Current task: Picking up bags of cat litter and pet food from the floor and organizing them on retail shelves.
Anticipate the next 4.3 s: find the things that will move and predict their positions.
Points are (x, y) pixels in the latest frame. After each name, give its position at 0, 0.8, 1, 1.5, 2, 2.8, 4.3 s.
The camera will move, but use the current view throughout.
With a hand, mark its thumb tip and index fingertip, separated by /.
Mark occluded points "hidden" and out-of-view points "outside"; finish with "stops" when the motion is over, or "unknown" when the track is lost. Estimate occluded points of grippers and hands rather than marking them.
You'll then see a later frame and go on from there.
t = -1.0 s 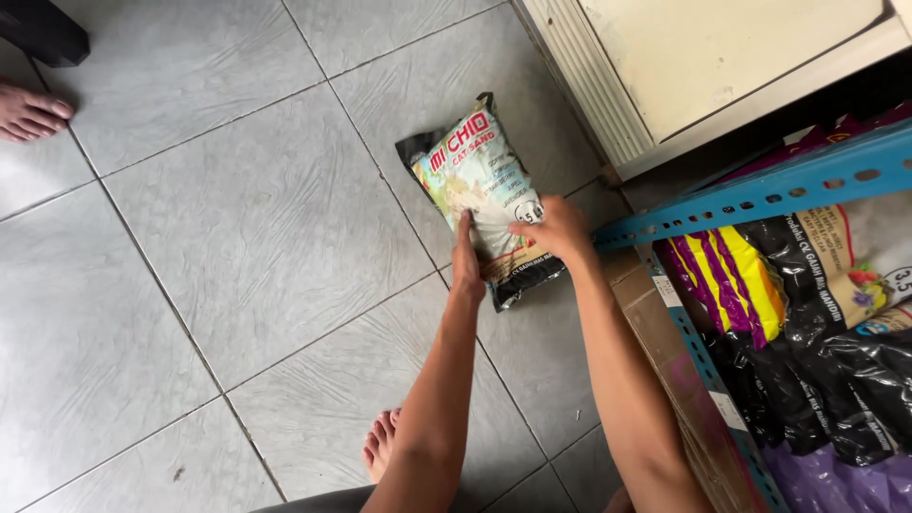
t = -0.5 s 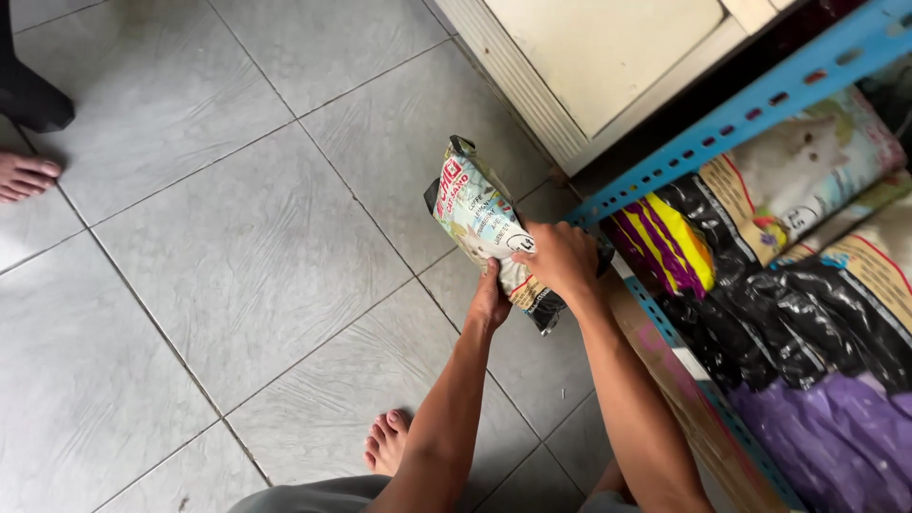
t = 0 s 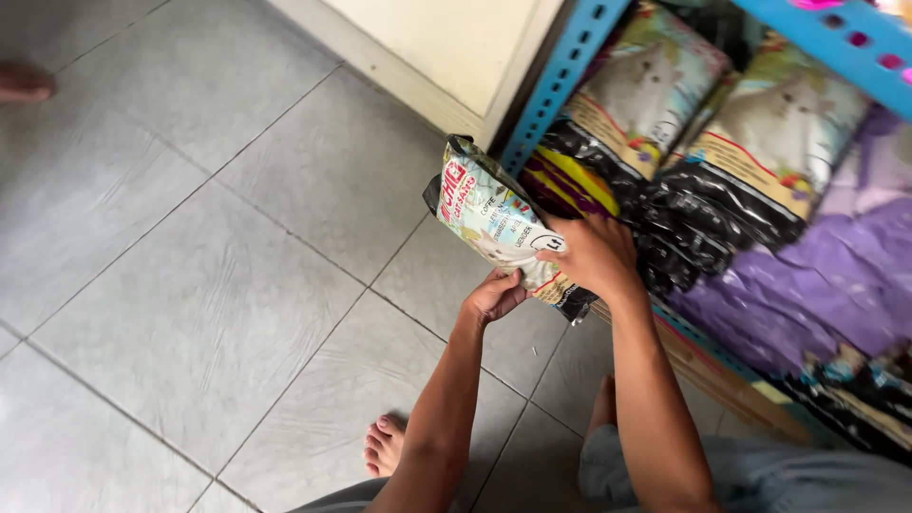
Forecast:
Mi Chio cat sand bag: (507, 231) (706, 204) (719, 175) (735, 74) (701, 96) (636, 81) (660, 104)
left hand: (525, 269)/(534, 247) (658, 248)/(652, 207) (677, 198)/(660, 166) (722, 92)/(714, 25) (660, 113)/(672, 65) (666, 135)/(661, 124) (492, 351)/(516, 306)
right hand: (536, 248)/(544, 230) (728, 236)/(748, 233) (737, 196)/(758, 192) (771, 69)/(771, 85) (709, 115)/(742, 84) (691, 50)/(699, 46) (685, 324)/(682, 308)

